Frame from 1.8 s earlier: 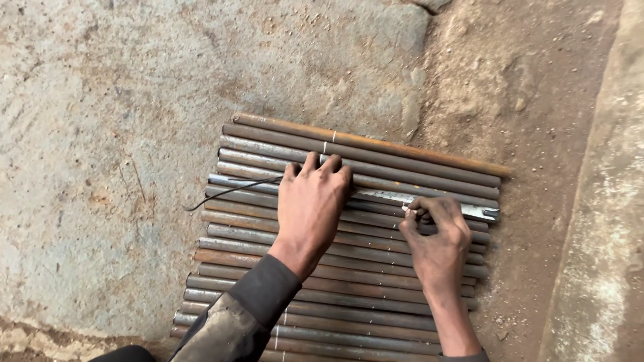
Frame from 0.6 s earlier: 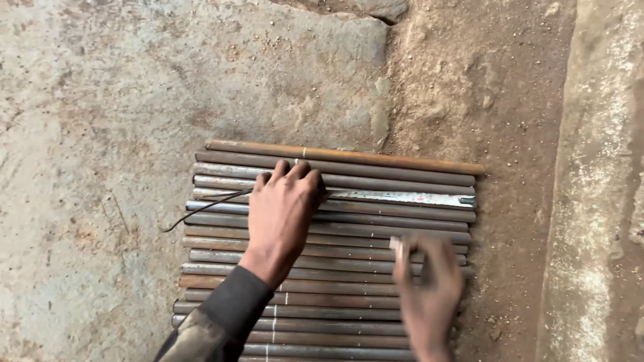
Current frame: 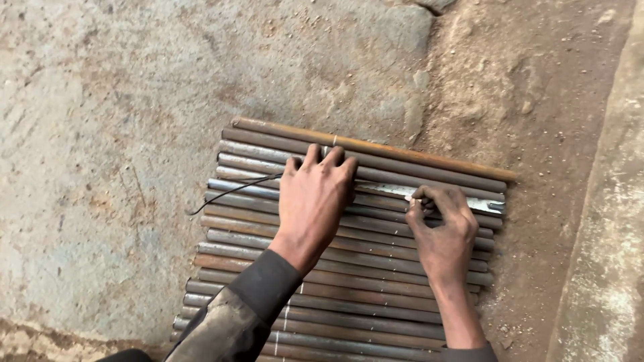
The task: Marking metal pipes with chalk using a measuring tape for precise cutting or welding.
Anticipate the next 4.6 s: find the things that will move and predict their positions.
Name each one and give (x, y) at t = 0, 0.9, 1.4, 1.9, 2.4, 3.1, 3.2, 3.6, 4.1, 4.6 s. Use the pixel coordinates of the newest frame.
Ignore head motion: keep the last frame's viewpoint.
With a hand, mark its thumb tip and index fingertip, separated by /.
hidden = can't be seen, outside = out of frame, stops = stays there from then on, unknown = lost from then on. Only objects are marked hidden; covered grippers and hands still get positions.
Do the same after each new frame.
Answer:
measuring tape with black strap: (358, 186) (357, 179) (359, 175) (357, 176) (357, 176) (359, 171) (359, 171) (358, 166) stops
small white chalk piece: (411, 199) (384, 286) (394, 282) (414, 190) (416, 194) (377, 295) (378, 295) (418, 203) (412, 180) (415, 188)
left hand: (345, 186)/(346, 170) (363, 179)/(348, 177) (359, 176)/(345, 168) (350, 174)/(341, 166) (351, 173)/(342, 165) (368, 173)/(351, 169) (365, 172)/(349, 168) (358, 167)/(347, 164) (341, 164)/(343, 164) (338, 165)/(344, 165)
right hand: (415, 204)/(419, 191) (387, 293)/(392, 284) (397, 288)/(404, 280) (414, 193)/(418, 182) (417, 203)/(424, 192) (381, 300)/(384, 296) (383, 301)/(385, 296) (421, 215)/(429, 207) (413, 182)/(418, 171) (419, 193)/(425, 185)

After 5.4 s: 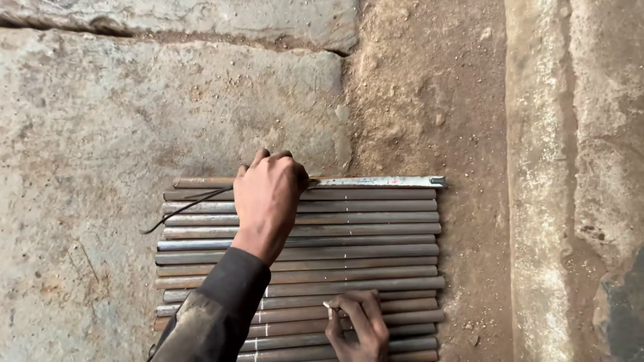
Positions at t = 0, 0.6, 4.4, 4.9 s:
measuring tape with black strap: (309, 181) (309, 185) (300, 229) (302, 230)
small white chalk piece: (327, 306) (362, 191) hidden (370, 327)
left hand: (306, 182)/(304, 184) (296, 180)/(296, 182) (299, 230)/(287, 227) (299, 230)/(288, 223)
right hand: (332, 309)/(335, 303) (364, 192)/(367, 183) unknown

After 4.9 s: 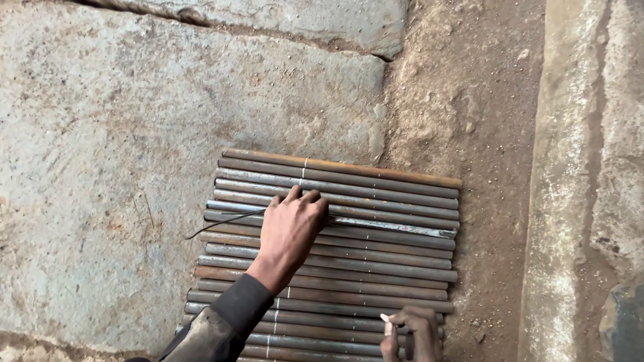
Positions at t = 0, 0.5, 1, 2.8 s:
measuring tape with black strap: (330, 218) (330, 220) (328, 222) outside
small white chalk piece: (385, 319) (383, 237) (369, 230) (528, 297)
left hand: (327, 218)/(318, 211) (325, 217)/(317, 214) (314, 220)/(314, 217) outside
right hand: (386, 327)/(395, 320) (388, 245)/(390, 239) (373, 234)/(374, 222) (537, 304)/(530, 294)

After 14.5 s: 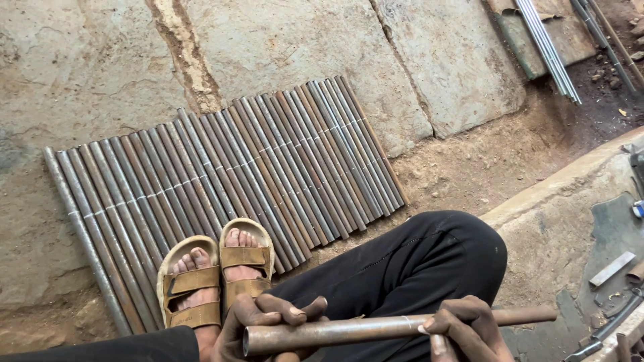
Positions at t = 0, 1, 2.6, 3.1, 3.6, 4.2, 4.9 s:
small white chalk piece: (423, 330) (420, 325) hidden outside (376, 310) (359, 307) (363, 307)
rusty metal pipe: (406, 326) (407, 324) hidden (383, 331) (371, 310) (359, 300) (353, 303)
left hand: (269, 340)/(271, 320) (298, 339)/(290, 305) unknown

